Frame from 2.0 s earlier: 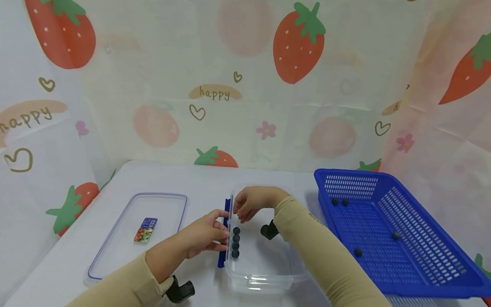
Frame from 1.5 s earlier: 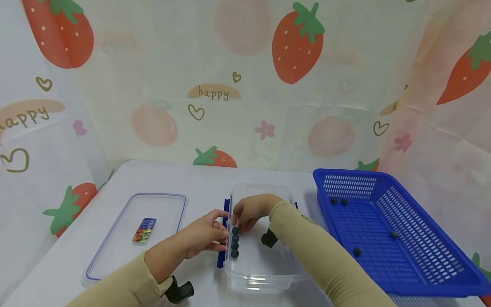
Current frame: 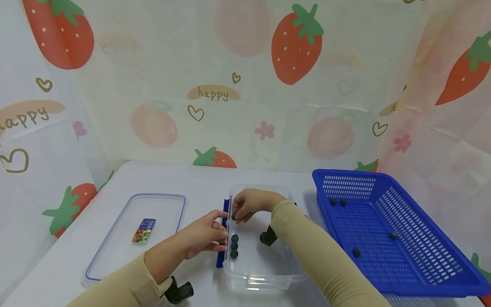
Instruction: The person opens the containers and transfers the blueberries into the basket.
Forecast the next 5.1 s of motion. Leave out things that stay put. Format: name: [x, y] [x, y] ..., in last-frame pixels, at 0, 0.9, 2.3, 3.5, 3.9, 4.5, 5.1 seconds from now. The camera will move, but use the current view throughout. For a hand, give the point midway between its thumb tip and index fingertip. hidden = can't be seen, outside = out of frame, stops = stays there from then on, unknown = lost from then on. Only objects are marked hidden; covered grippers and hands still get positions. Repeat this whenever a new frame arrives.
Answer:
dark blueberry: [233, 217] [262, 179] [340, 191] hidden hidden hidden hidden
right hand: [233, 212] [261, 177] [333, 189] [310, 176] [279, 181] [242, 204] [235, 222]

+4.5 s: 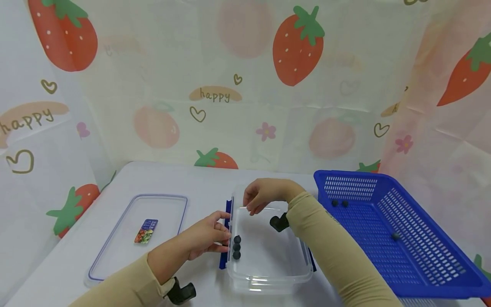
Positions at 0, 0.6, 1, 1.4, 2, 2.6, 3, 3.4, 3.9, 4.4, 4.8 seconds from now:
dark blueberry: [237, 240] [237, 240] [237, 239] [237, 224] [237, 212] [244, 201] [272, 178] [307, 166] [337, 174] [342, 183] [346, 187]
right hand: [243, 205] [236, 222] [237, 230] [236, 218] [236, 209] [243, 197] [270, 177] [300, 167] [328, 174] [335, 184] [338, 188]

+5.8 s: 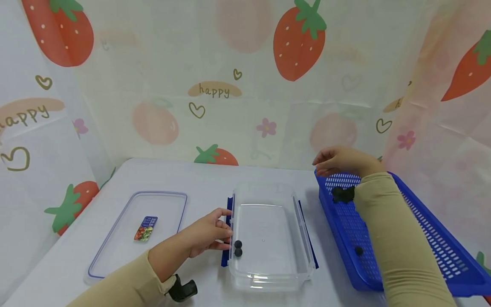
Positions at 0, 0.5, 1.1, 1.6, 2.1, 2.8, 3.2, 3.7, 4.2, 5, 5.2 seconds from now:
dark blueberry: [238, 244] [238, 244] [238, 244] [238, 244] [238, 243] [239, 224] [242, 214] [262, 193] [301, 170] [341, 183] [347, 189]
right hand: [307, 167] [268, 182] [242, 212] [240, 229] [239, 233] [236, 219] [240, 212] [259, 193] [295, 172] [333, 182] [337, 188]

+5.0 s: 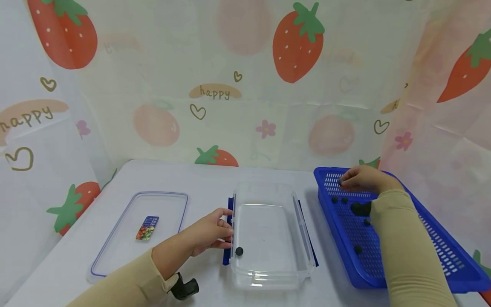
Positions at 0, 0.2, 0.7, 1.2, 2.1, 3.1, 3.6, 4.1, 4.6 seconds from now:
dark blueberry: [340, 182] [345, 189] [346, 197] hidden hidden hidden hidden hidden hidden
dark blueberry: [239, 251] [239, 251] [239, 251] [239, 251] [239, 251] [239, 251] [240, 250] [239, 239] [245, 281]
right hand: [332, 182] [336, 188] [337, 194] [330, 181] [264, 189] [240, 236] [241, 242] [239, 229] [242, 236]

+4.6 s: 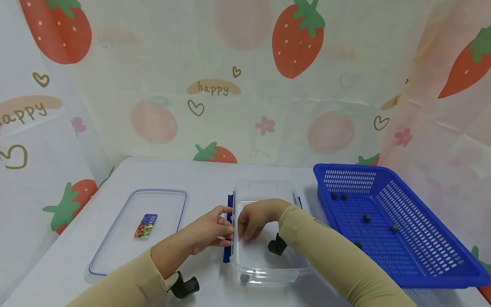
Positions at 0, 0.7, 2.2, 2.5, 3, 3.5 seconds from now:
dark blueberry: [245, 278] hidden [252, 239] [261, 212] [297, 179] hidden
right hand: [241, 233] [243, 257] [249, 233] [257, 209] [292, 178] unknown

